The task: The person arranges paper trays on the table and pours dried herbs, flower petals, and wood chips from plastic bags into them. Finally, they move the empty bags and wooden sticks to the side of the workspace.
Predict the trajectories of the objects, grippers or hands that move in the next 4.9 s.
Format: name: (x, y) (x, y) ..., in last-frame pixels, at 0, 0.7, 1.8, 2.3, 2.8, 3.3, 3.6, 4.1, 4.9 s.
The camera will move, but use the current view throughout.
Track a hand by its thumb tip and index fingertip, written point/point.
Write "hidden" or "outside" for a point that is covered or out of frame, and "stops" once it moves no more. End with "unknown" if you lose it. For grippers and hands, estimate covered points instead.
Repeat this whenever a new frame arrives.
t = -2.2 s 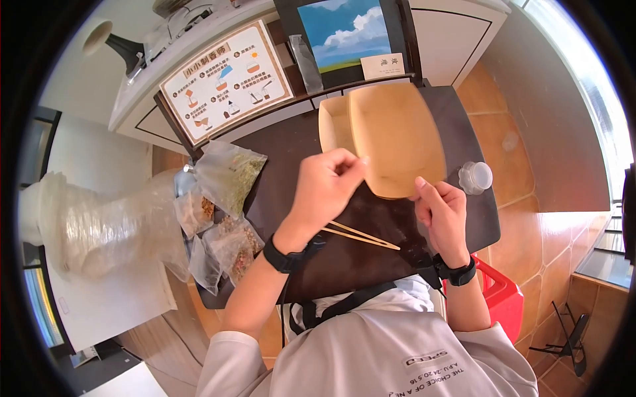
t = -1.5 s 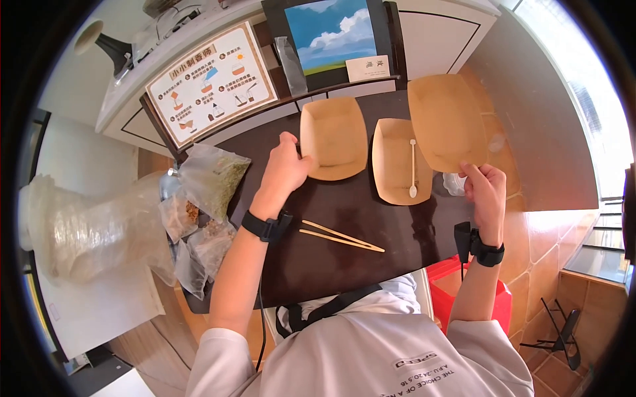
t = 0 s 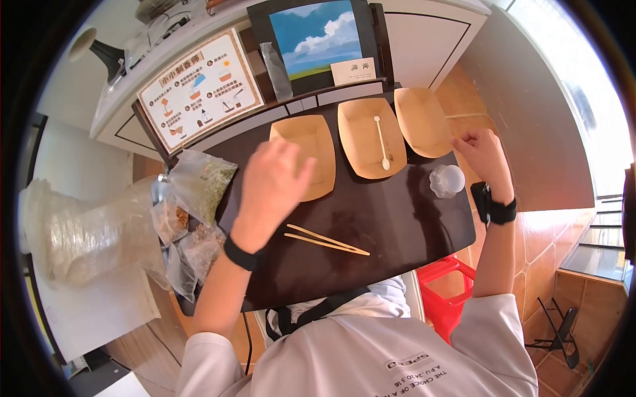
brown paper tray: (309, 157) (294, 161) (265, 179) (260, 185) (246, 196) (243, 198) (246, 197) (227, 194) (351, 145)
brown paper tray with spoon: (372, 138) (367, 141) hidden (228, 174) (228, 174) (228, 174) (228, 174) hidden hidden
brown paper tray: hidden hidden hidden hidden hidden hidden hidden (264, 210) (236, 240)
left hand: (309, 160)/(293, 155) (265, 175)/(262, 183) (245, 191)/(247, 201) (235, 210)/(243, 176) (240, 227)/(256, 174) (245, 227)/(257, 177) (246, 224)/(258, 177) (269, 226)/(263, 185) (178, 316)/(183, 289)
right hand: (453, 141)/(462, 149) (399, 168)/(397, 182) (299, 237)/(291, 224) (288, 254)/(286, 234) (295, 271)/(277, 239) (290, 269)/(276, 244) (290, 263)/(279, 243) (289, 220)/(293, 220) (366, 181)/(364, 175)

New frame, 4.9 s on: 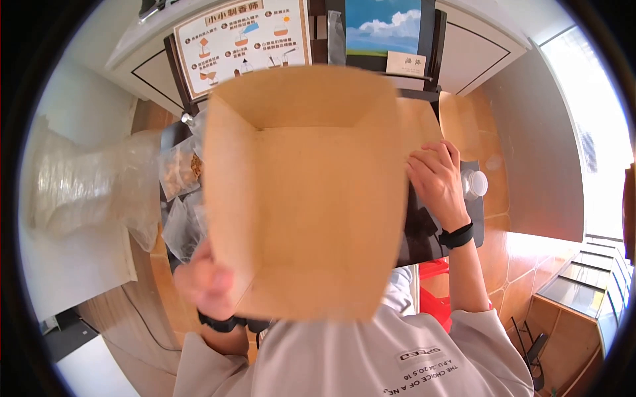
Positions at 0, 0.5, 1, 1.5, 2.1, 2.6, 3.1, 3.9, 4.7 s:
brown paper tray: (306, 194) (311, 215) (319, 175) (343, 172) (343, 169) (350, 163) (396, 150) hidden (446, 223)
stained brown paper tray: hidden hidden hidden hidden hidden (332, 245) (334, 171) (361, 236) (423, 336)
left hand: (202, 283)/(224, 247) (198, 327)/(213, 306) (264, 259)/(275, 163) (307, 230)/(308, 158) (282, 192)/(313, 159) (294, 189)/(321, 162) (317, 229)/(311, 166) outside/(277, 394) outside/(294, 389)
right hand: (413, 167)/(415, 161) (425, 181)/(427, 172) (456, 245)/(461, 212) (347, 266)/(341, 234) (344, 267)/(344, 235) (349, 242)/(353, 236) (427, 210)/(436, 206) (446, 280)/(445, 276) (426, 268)/(429, 254)

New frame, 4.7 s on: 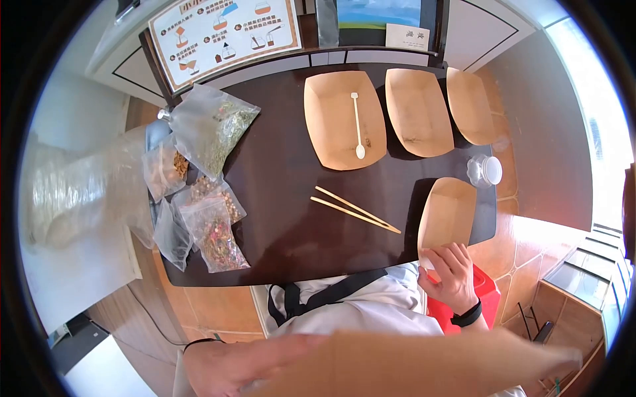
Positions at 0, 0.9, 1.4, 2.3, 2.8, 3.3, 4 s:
brown paper tray: (447, 220) (445, 222) (433, 220) (432, 219) (469, 368) (520, 377) (386, 219)
stained brown paper tray: (407, 365) (271, 134) (283, 123) stops
wooden tongs: (355, 210) (355, 210) (355, 210) (355, 210) (368, 219) (366, 225) (297, 236)
left hand: outside (252, 177)/(245, 133) (258, 167)/(244, 139) (327, 227)/(330, 208) (339, 217)/(349, 206) (334, 224)/(344, 215) (281, 232)/(287, 210)
right hand: (426, 267)/(430, 253) (462, 239)/(468, 228) (452, 243)/(454, 223) (459, 242)/(459, 223) (544, 269)/(539, 249) (540, 272)/(535, 261) (416, 193)/(411, 182)

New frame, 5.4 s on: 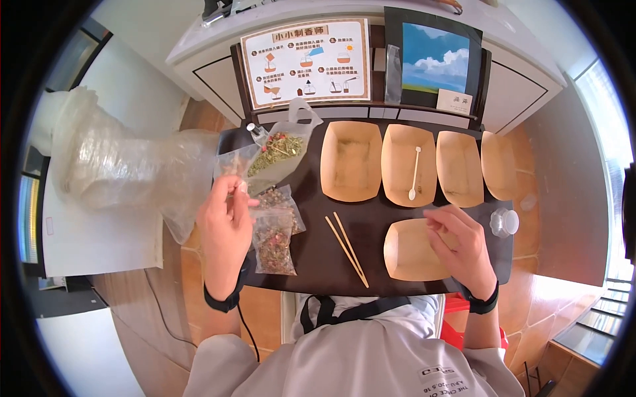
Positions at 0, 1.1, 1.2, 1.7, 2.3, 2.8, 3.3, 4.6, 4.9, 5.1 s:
plastic bag of green dried herbs: (278, 152) (404, 311) (406, 310) (381, 258) (271, 162) (280, 151) (278, 149) (289, 232) (300, 212) (277, 183)
left hand: (240, 189)/(242, 190) (373, 371)/(355, 360) (377, 370)/(360, 362) (315, 261)/(320, 255) (255, 177)/(257, 176) (269, 180)/(271, 180) (267, 178)/(268, 180) (281, 214)/(319, 193) (281, 206)/(310, 188) (266, 182)/(296, 180)
right hand: (430, 236)/(429, 213) (463, 297)/(465, 259) (465, 297)/(467, 258) (394, 275)/(396, 229) (360, 215)/(368, 194) (366, 214)/(370, 195) (363, 216)/(365, 192) (323, 254)/(318, 217) (359, 260)/(359, 227) (391, 262)/(391, 247)

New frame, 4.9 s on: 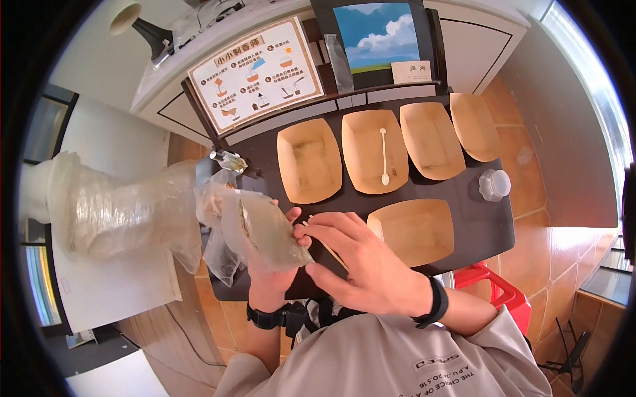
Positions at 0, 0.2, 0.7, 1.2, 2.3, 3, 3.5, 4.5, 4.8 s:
plastic bag of green dried herbs: (258, 228) (244, 202) (265, 172) (268, 169) (291, 154) (284, 160) (294, 149) (279, 151) (287, 146)
left hand: (246, 225)/(272, 201) (234, 204)/(261, 195) (235, 172)/(253, 168) (245, 163)/(234, 166) (296, 155)/(270, 143) (265, 158)/(253, 146) (276, 150)/(264, 135) (260, 153)/(247, 140) (266, 134)/(258, 124)
right hand: (316, 265)/(313, 231) (361, 259)/(358, 242) (375, 270)/(373, 258) (380, 269)/(376, 255) (375, 275)/(371, 261) (380, 274)/(376, 260) unknown

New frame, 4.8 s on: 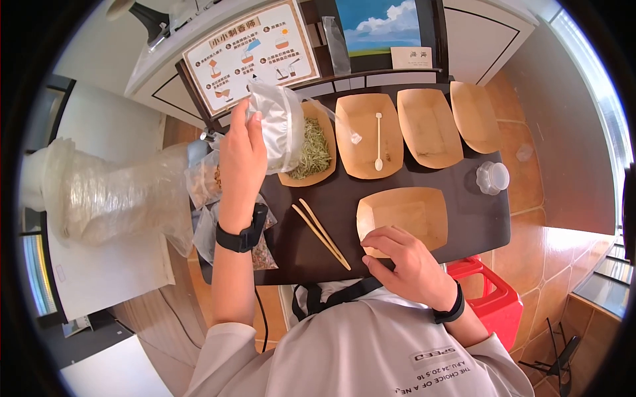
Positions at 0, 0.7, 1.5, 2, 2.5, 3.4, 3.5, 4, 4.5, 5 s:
plastic bag of green dried herbs: (277, 127) (276, 123) (270, 140) (287, 124) (276, 116) (222, 209) (220, 221) (246, 185) (233, 165) (242, 169)
plastic bag of dried flower petals: (261, 253) (261, 253) (261, 253) (261, 253) (261, 253) (261, 253) (261, 253) (261, 253) (223, 244) (217, 255)
left hand: (255, 114)/(248, 104) (258, 107)/(248, 105) (257, 129)/(246, 130) (249, 130)/(248, 110) (247, 132)/(254, 133) (195, 206)/(220, 175) (215, 215)/(226, 190) (197, 242)/(197, 233) (257, 259)/(232, 248) (257, 267)/(235, 252)
right hand: (370, 259)/(369, 247) (374, 260)/(374, 248) (302, 180)/(303, 176) (335, 137)/(342, 137) (329, 115)/(331, 111) (294, 227)/(278, 216) (279, 248)/(267, 233) (290, 198)/(296, 203) (268, 195)/(284, 179) (262, 238)/(247, 219)

